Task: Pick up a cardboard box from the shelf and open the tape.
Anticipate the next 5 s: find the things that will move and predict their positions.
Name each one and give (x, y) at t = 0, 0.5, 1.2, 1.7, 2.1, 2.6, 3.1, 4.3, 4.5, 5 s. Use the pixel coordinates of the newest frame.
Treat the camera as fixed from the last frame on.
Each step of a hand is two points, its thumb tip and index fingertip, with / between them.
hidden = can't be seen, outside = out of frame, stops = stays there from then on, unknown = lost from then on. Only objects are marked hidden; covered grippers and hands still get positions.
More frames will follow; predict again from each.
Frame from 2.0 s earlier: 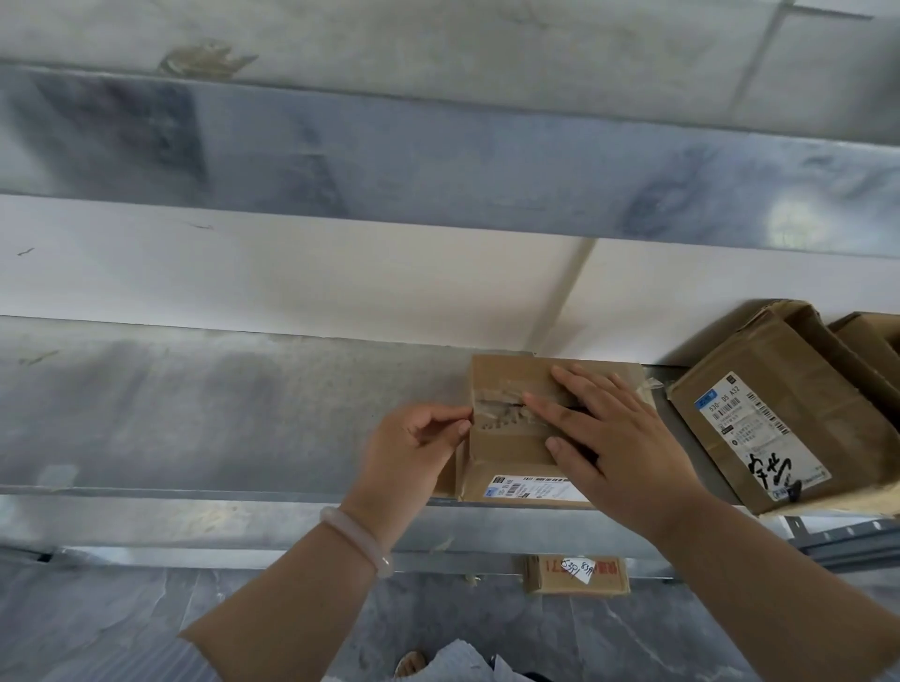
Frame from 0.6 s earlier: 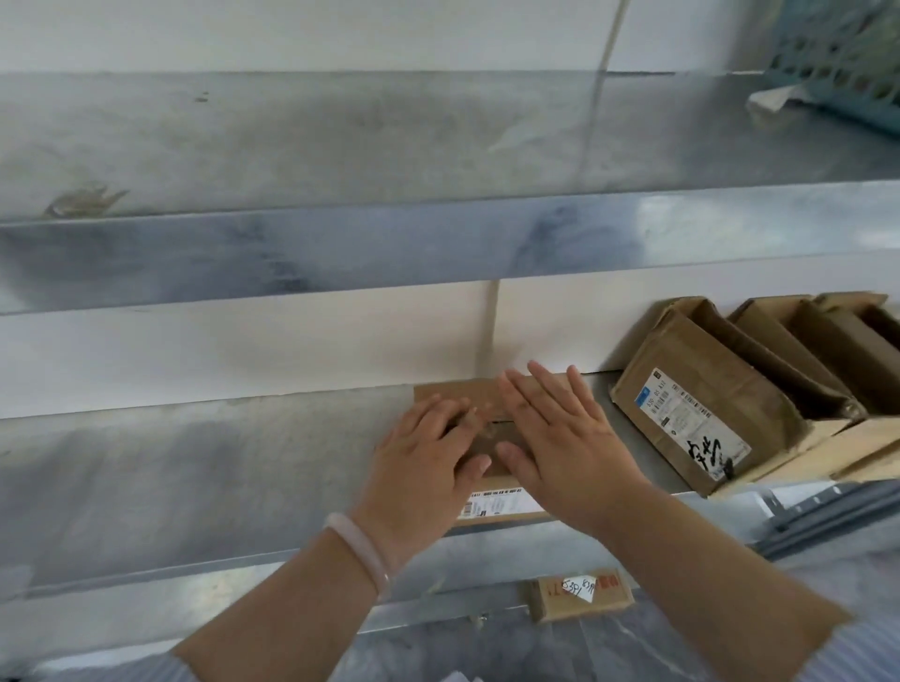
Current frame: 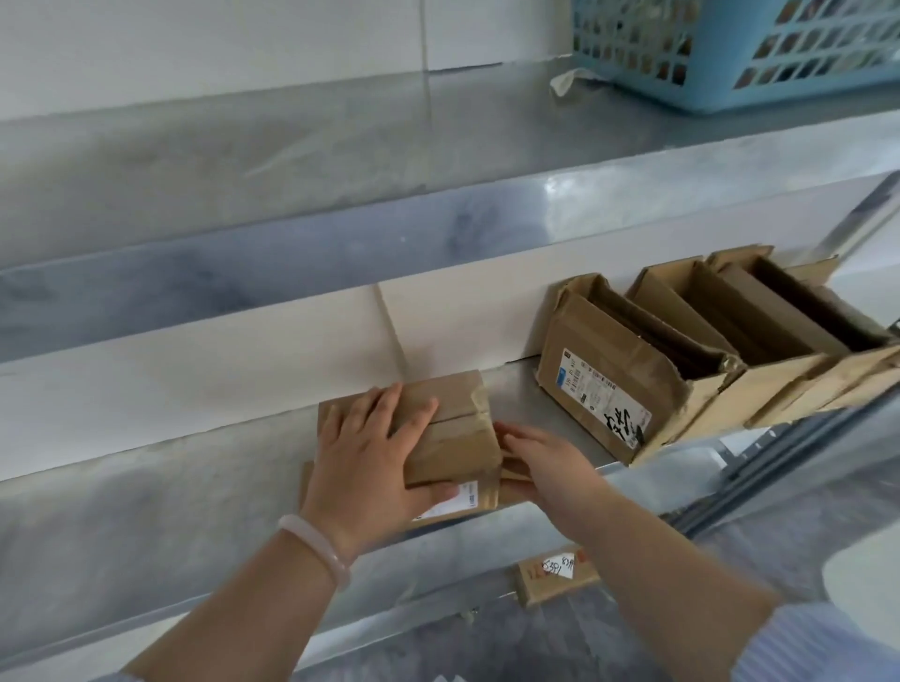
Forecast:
left hand: (459, 483)/(430, 397) (460, 458)/(434, 400) (471, 456)/(437, 395) (479, 392)/(477, 405) (470, 402)/(457, 403) (482, 414)/(481, 410) (505, 410)/(488, 396) (460, 410)/(465, 417) (449, 409)/(459, 416) (455, 415)/(464, 419)
right hand: (504, 443)/(489, 430) (489, 435)/(484, 439) (503, 364)/(498, 372) (462, 384)/(462, 391) (492, 403)/(490, 368) (491, 438)/(481, 393) (494, 441)/(480, 401) (497, 466)/(475, 376) (497, 469)/(476, 376) (495, 471)/(480, 371)

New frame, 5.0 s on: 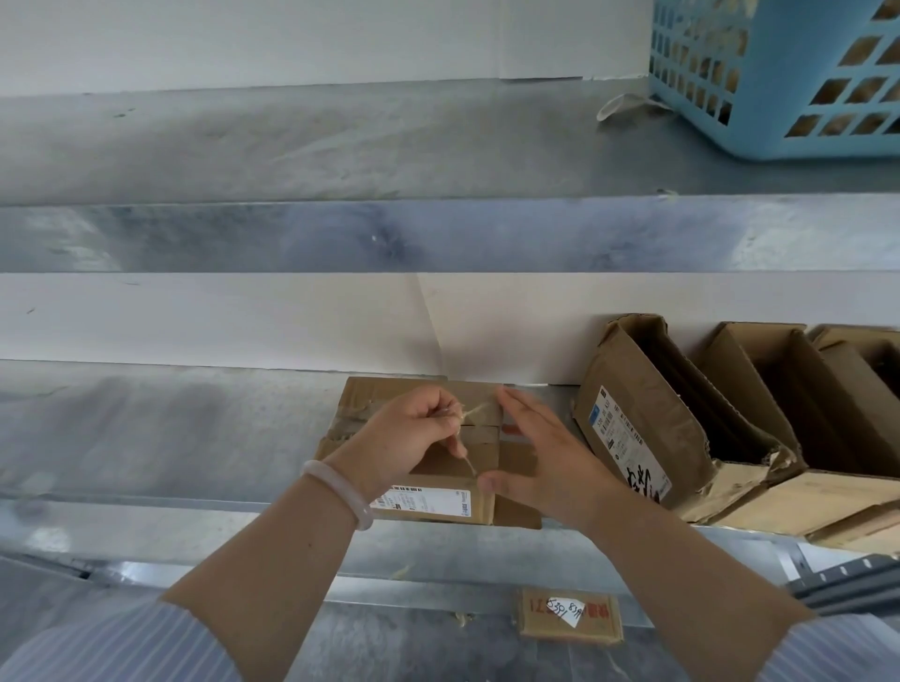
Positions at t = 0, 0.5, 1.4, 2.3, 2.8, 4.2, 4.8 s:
crumpled yellowish clear packing tape: (465, 418) (470, 418) (486, 411) (439, 416) (450, 438) (402, 427) (359, 406)
left hand: (454, 418)/(458, 425) (458, 412)/(463, 420) (489, 389)/(485, 390) (437, 356)/(446, 358) (465, 441)/(471, 427) (414, 426)/(398, 432) (345, 389)/(344, 393)
right hand: (476, 484)/(497, 384) (475, 475)/(501, 390) (467, 481)/(470, 419) (468, 466)/(488, 384) (470, 444)/(478, 383) (474, 443)/(474, 380) (429, 462)/(434, 395)

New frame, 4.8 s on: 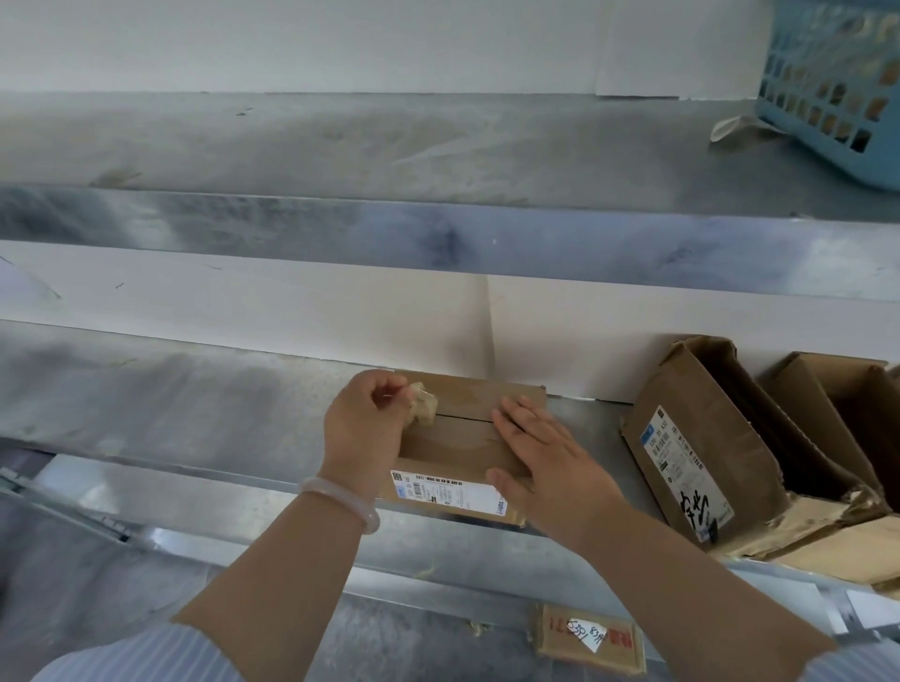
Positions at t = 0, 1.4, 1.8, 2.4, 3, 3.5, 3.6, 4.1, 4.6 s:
crumpled yellowish clear packing tape: (420, 402) (424, 423) (385, 401) (387, 412) (370, 421) (375, 419) (375, 420) (376, 426) (317, 419)
left hand: (408, 385)/(408, 388) (429, 419)/(429, 424) (374, 393)/(371, 395) (396, 408)/(383, 414) (365, 414)/(368, 420) (371, 418)/(382, 427) (370, 422)/(376, 429) (366, 428)/(378, 425) (325, 413)/(317, 413)

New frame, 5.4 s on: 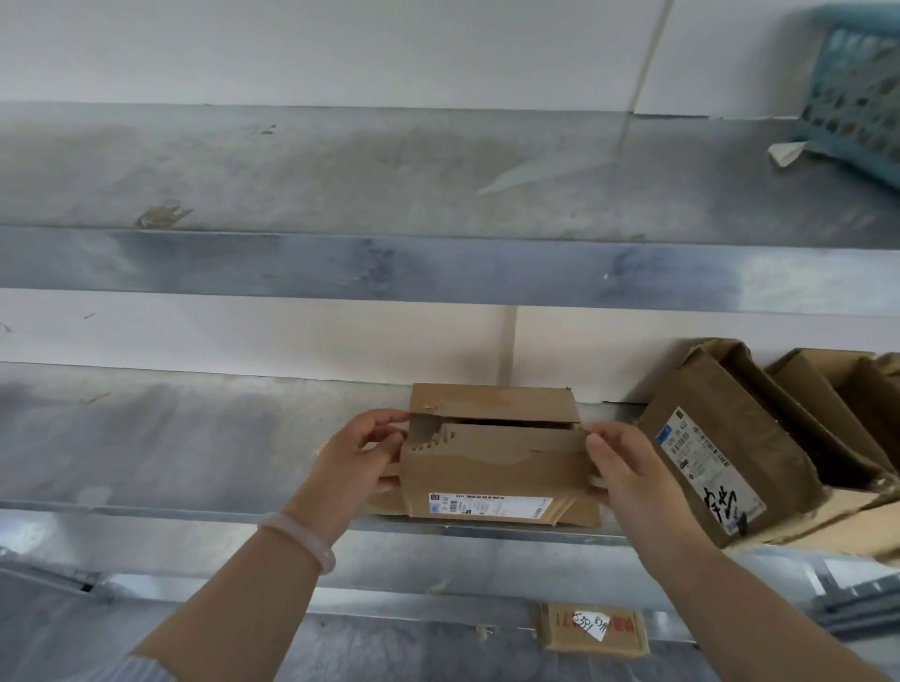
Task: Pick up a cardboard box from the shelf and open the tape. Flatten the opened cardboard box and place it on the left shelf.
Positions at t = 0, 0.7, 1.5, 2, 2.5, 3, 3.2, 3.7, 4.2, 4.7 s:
small brown cardboard box with white label: (494, 454) (489, 450) (527, 467) (503, 487) (498, 470) (492, 463) (491, 465) (486, 467) (486, 469) (503, 505)
left hand: (396, 438)/(409, 418) (476, 463)/(431, 388) (404, 520)/(458, 457) (473, 520)/(469, 459) (483, 503)/(472, 441) (485, 500)/(468, 420) (486, 497)/(469, 419) (480, 497)/(471, 443) (466, 492)/(454, 439) (455, 532)/(413, 471)
right hand: (585, 437)/(578, 434) (502, 467)/(557, 408) (618, 425)/(603, 437) (592, 545)/(603, 522) (520, 490)/(535, 430) (507, 483)/(527, 424) (506, 481)/(528, 422) (510, 505)/(526, 448) (526, 500)/(554, 442) (557, 537)/(605, 472)

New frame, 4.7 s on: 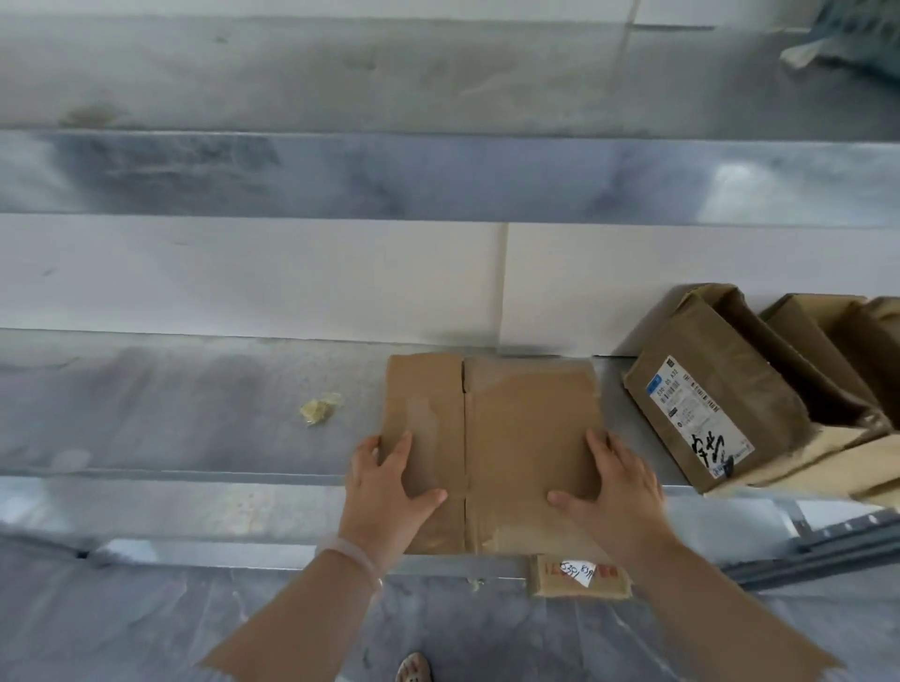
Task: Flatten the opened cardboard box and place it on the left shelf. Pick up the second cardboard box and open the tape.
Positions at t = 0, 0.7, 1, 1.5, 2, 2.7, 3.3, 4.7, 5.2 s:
small brown cardboard box with white label: (494, 454) (258, 478) outside outside outside outside outside hidden hidden
left hand: (445, 484)/(402, 427) (222, 524)/(178, 463) outside outside outside outside outside (556, 487)/(597, 407) (697, 457)/(701, 379)
right hand: (547, 486)/(595, 423) (356, 480)/(395, 393) (126, 490)/(184, 397) outside/(13, 369) outside outside outside (607, 561)/(732, 530) (771, 477)/(853, 447)

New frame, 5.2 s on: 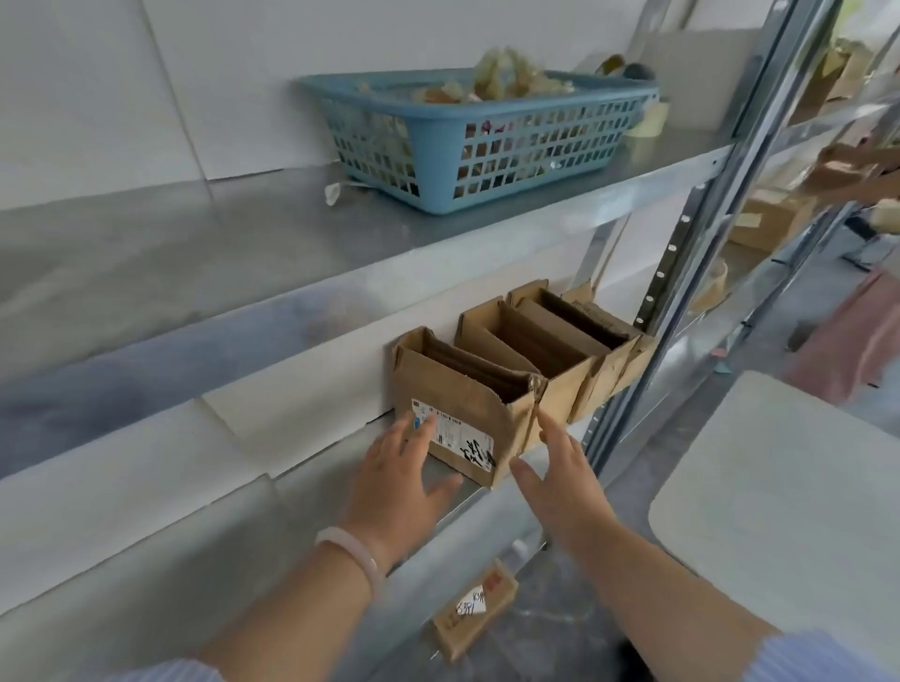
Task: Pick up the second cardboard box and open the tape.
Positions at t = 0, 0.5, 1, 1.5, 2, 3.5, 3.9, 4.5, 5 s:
worn cardboard box with black writing on its label: (461, 405) (442, 414) (408, 455) (383, 464) (353, 482) (359, 472) stops
left hand: (458, 473)/(433, 410) (486, 446)/(453, 400) (396, 481)/(377, 470) (333, 493)/(232, 497) (291, 517)/(252, 481) (299, 489)/(299, 504) (287, 501)/(296, 516) (235, 496)/(232, 502) (268, 498)/(268, 496)
right hand: (508, 454)/(535, 403) (508, 460)/(492, 424) (467, 459)/(466, 427) (450, 446)/(440, 395) (390, 470)/(376, 440) (356, 466)/(317, 428) (357, 465)/(316, 429) (367, 480)/(322, 448) (370, 480)/(324, 448)

